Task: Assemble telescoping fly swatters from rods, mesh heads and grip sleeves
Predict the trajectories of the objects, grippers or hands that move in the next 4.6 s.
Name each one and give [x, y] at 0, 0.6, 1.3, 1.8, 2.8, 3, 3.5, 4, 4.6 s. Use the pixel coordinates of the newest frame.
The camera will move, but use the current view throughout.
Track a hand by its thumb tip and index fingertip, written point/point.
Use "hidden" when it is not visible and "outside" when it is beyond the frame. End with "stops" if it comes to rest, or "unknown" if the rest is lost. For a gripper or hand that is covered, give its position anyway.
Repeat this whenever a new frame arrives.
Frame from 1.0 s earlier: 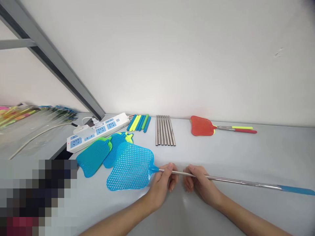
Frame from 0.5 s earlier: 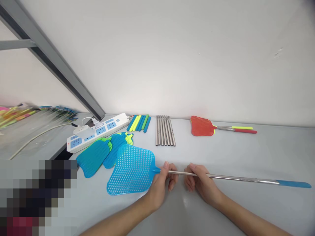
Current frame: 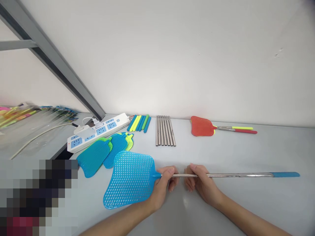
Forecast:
blue telescoping fly swatter: [190, 175] [192, 178] [191, 183] [192, 177] [191, 179] [192, 181] [192, 173] [194, 168] [190, 166]
left hand: [173, 167]/[176, 185] [179, 170]/[178, 198] [182, 177]/[180, 206] [181, 170]/[179, 196] [179, 177]/[181, 202] [179, 177]/[182, 203] [177, 166]/[183, 191] unknown
right hand: [190, 164]/[195, 186] [192, 165]/[196, 192] [193, 168]/[196, 204] [188, 168]/[192, 193] [193, 164]/[198, 193] [195, 165]/[193, 198] [193, 161]/[192, 187] [196, 156]/[199, 177] [195, 155]/[197, 176]

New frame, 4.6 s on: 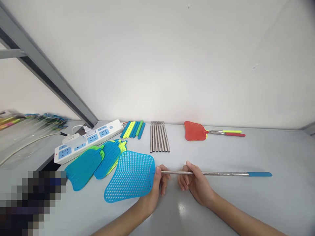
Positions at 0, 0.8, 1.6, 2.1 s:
left hand: [158, 167]/[170, 181] [155, 163]/[164, 173] [162, 164]/[165, 180] [162, 164]/[164, 180]

